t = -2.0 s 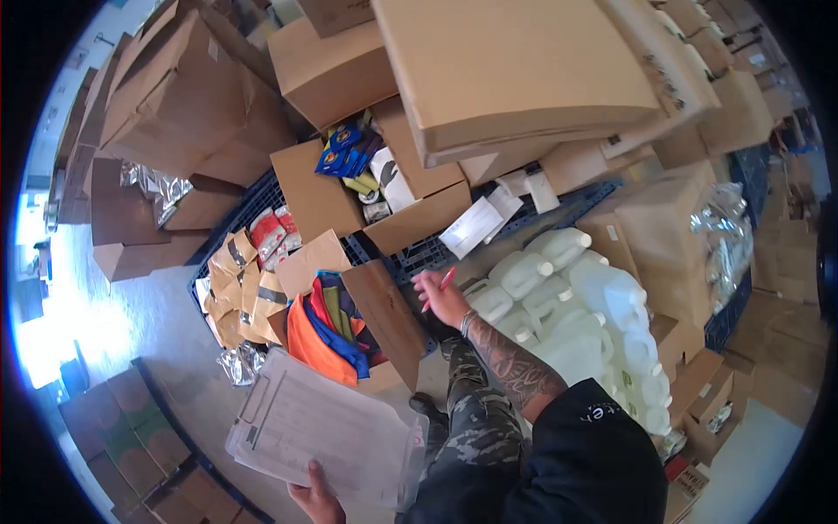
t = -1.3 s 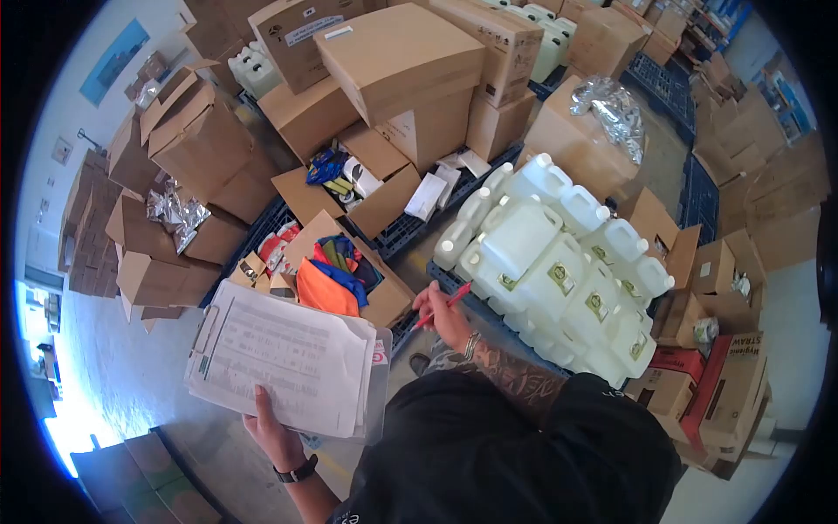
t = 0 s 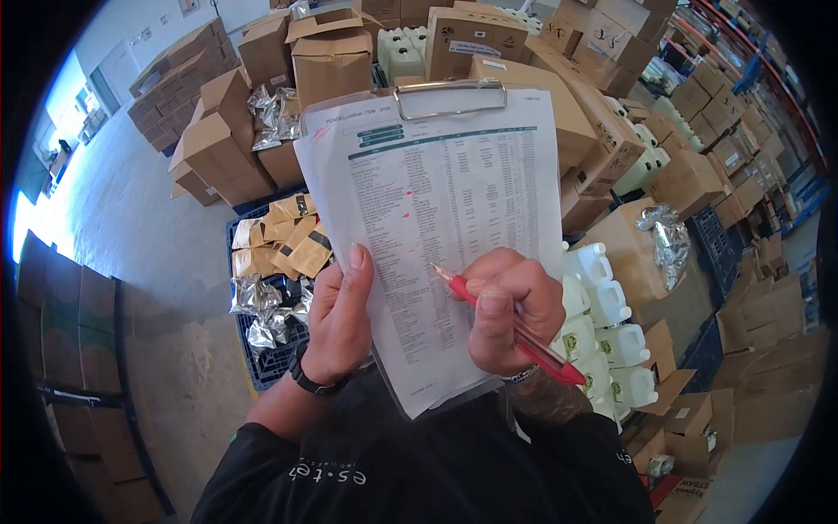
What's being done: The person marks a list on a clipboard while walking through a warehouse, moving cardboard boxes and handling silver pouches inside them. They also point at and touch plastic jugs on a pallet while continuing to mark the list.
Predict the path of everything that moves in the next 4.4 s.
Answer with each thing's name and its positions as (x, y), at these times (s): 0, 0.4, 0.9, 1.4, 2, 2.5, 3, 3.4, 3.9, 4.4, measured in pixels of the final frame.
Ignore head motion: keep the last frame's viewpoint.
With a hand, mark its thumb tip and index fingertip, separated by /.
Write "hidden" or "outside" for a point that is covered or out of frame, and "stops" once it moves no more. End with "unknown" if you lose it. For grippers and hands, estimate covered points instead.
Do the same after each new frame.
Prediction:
clipboard with printed list: (439, 242) (432, 244) (435, 244) (422, 238) (411, 234) (403, 233) (397, 232) (398, 234) (371, 204) (320, 269)
red pen: (511, 327) (507, 349) (498, 366) (481, 351) (469, 343) (463, 340) (467, 336) (462, 336) (466, 361) (437, 383)
left hand: (354, 252)/(392, 245) (344, 248)/(384, 236) (344, 236)/(384, 233) (336, 233)/(378, 228) (328, 230)/(368, 223) (322, 227)/(366, 226) (317, 229)/(360, 221) (320, 231)/(362, 226) (268, 240)/(287, 215) (239, 272)/(263, 255)
right hand: (469, 291)/(483, 298) (460, 315)/(484, 330) (445, 322)/(480, 343) (431, 310)/(466, 331) (422, 303)/(455, 325) (425, 303)/(443, 318) (421, 301)/(450, 317) (414, 300)/(447, 319) (414, 324)/(437, 333) (381, 377)/(406, 361)

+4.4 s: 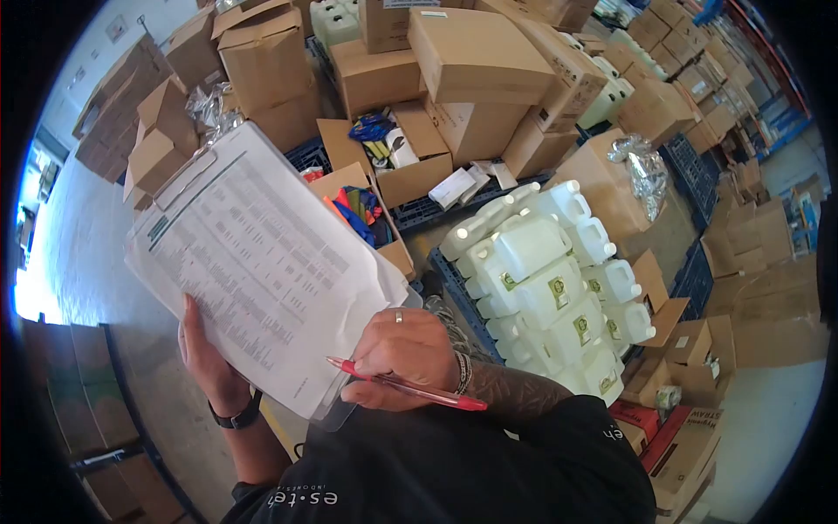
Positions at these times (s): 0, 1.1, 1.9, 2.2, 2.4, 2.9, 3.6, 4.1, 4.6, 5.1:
clipboard with printed list: (268, 275) (274, 300) (267, 310) (259, 312) (264, 304) (275, 287) (259, 306) (266, 297) (288, 299) (293, 299)
red pen: (409, 385) (399, 428) (389, 434) (383, 430) (385, 426) (391, 411) (360, 400) (346, 364) (353, 351) (372, 356)
left hand: (187, 303)/(208, 276) (213, 337)/(239, 307) (207, 349)/(229, 314) (203, 353)/(224, 318) unknown
right hand: (347, 390)/(370, 368) (358, 444)/(366, 414) (351, 446)/(358, 418) (345, 446)/(354, 416) (346, 443)/(357, 412) (345, 429)/(361, 399) (314, 410)/(327, 389) (298, 366)/(311, 351) (298, 336)/(313, 334) (311, 340)/(334, 340)

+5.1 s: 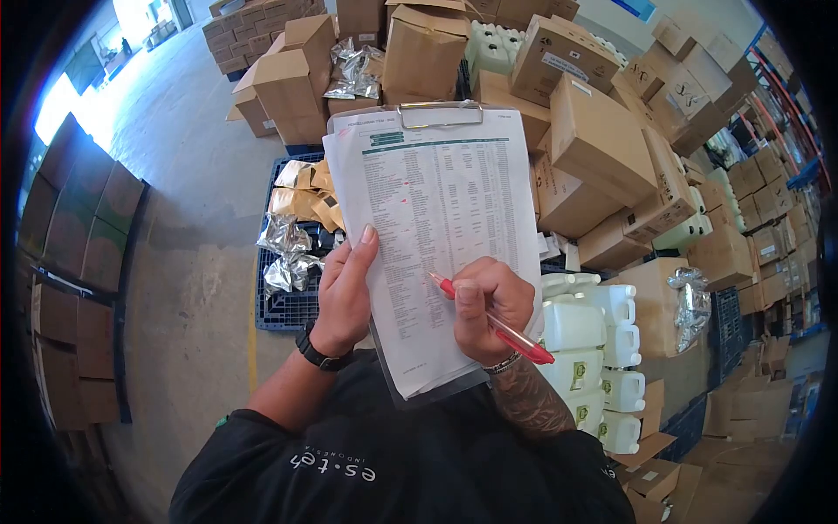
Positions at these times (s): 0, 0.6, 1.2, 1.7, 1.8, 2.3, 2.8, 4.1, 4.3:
clipboard with printed list: (436, 246) (432, 241) (428, 236) (378, 250) (381, 259) (483, 351) (509, 440) outside outside
red pen: (494, 320) (487, 325) (494, 323) (482, 342) (478, 345) (548, 458) (572, 511) outside outside
right hand: (451, 282)/(464, 294) (440, 283)/(466, 307) (458, 278)/(475, 303) (442, 306)/(456, 321) (445, 313)/(459, 327) (537, 441)/(540, 448) (574, 506)/(571, 507) outside outside

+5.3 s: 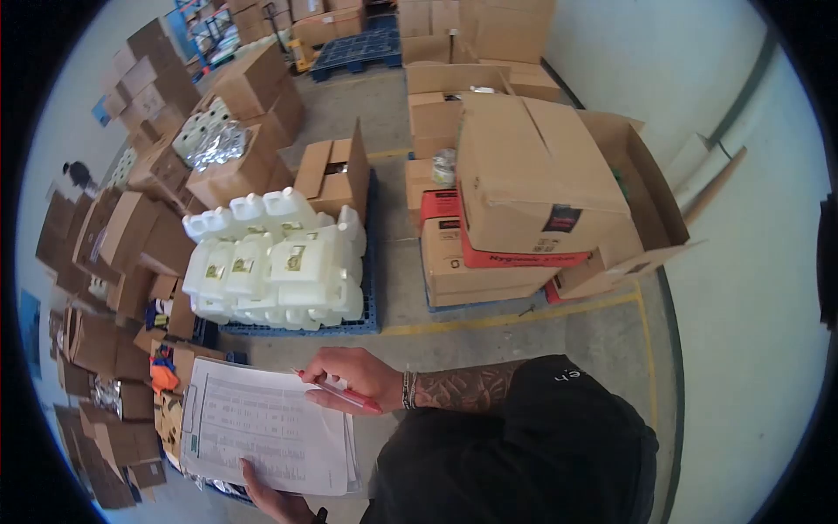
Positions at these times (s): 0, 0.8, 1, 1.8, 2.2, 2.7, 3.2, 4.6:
clipboard with printed list: (268, 430) (314, 278) (337, 229) (304, 187) (304, 167) (297, 179) (334, 134) (399, 31)
red pen: (339, 392) (604, 212) (620, 197) (546, 265) (481, 316) hidden hidden (508, 164)
large Hygienic Straw cardboard box: (537, 183) (533, 180) (527, 184) (515, 194) (486, 208) (492, 214) (511, 197) (352, 104)
left hand: (241, 464)/(245, 445) (272, 299)/(272, 283) (297, 238)/(294, 230) (268, 195)/(274, 186) (272, 182)/(284, 178) (270, 188)/(281, 184) (297, 142)/(309, 139) (360, 35)/(374, 30)
right hand: (314, 397)/(315, 381) (596, 194)/(606, 191) (615, 189)/(627, 190) (570, 252)/(589, 263) (475, 300)/(487, 313) (539, 278)/(539, 287) (575, 263)/(572, 275) (519, 144)/(532, 147)

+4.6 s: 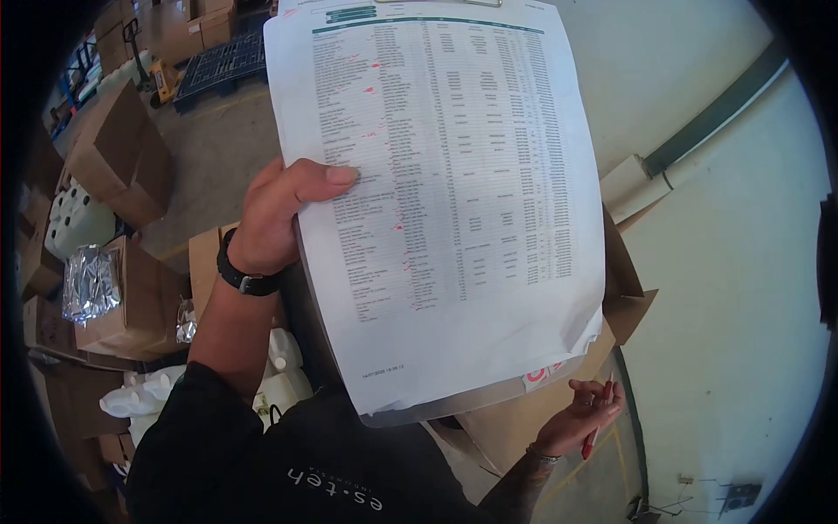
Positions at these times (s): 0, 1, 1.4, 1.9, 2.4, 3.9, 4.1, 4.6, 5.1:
clipboard with printed list: (439, 196) (440, 260) (438, 258) (437, 258) (435, 255) (357, 253) (419, 344) (548, 502) outside
red pen: (597, 419) (517, 457) (509, 454) (537, 452) (554, 450) (540, 465) (547, 499) outside outside
left hand: (325, 194)/(353, 171) (342, 266)/(385, 233) (343, 262)/(389, 230) (343, 269)/(381, 238) (337, 258)/(376, 229) (307, 281)/(307, 259) (382, 364)/(387, 342) outside/(533, 509) outside
right hand: (615, 404)/(609, 379) (455, 405)/(497, 437) (443, 395)/(488, 430) (494, 398)/(519, 425) (534, 407)/(544, 422) (538, 444)/(537, 448) (549, 478)/(551, 473) outside outside

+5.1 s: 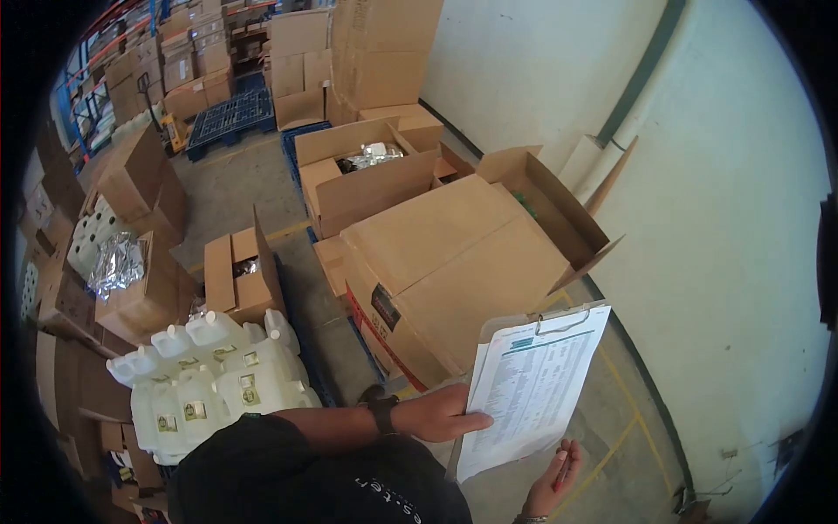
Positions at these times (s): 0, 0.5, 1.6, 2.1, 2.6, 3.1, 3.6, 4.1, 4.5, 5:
clipboard with printed list: (530, 390) (506, 360) (429, 190) (465, 184) (376, 153) (336, 95) (316, 67) (322, 59) (329, 55) (315, 46)
red pen: (563, 472) (557, 425) (480, 261) (462, 225) (378, 153) (352, 118) (323, 79) (313, 73) (321, 72) (300, 63)
left hand: (487, 422)/(504, 403) (457, 389)/(465, 383) (366, 198)/(381, 202) (338, 149)/(347, 155) (327, 158)/(330, 165) (315, 85)/(326, 93) (295, 62)/(304, 64) (297, 54)/(305, 55) (300, 51)/(309, 51) (288, 44)/(296, 44)
right hand: (562, 456)/(572, 444) (558, 398)/(549, 398) (476, 237)/(468, 248) (465, 207)/(462, 212) (384, 151)/(379, 159) (352, 112)/(354, 117) (321, 81)/(327, 85) (316, 76)/(323, 79) (323, 74)/(331, 77) (303, 65)/(311, 66)

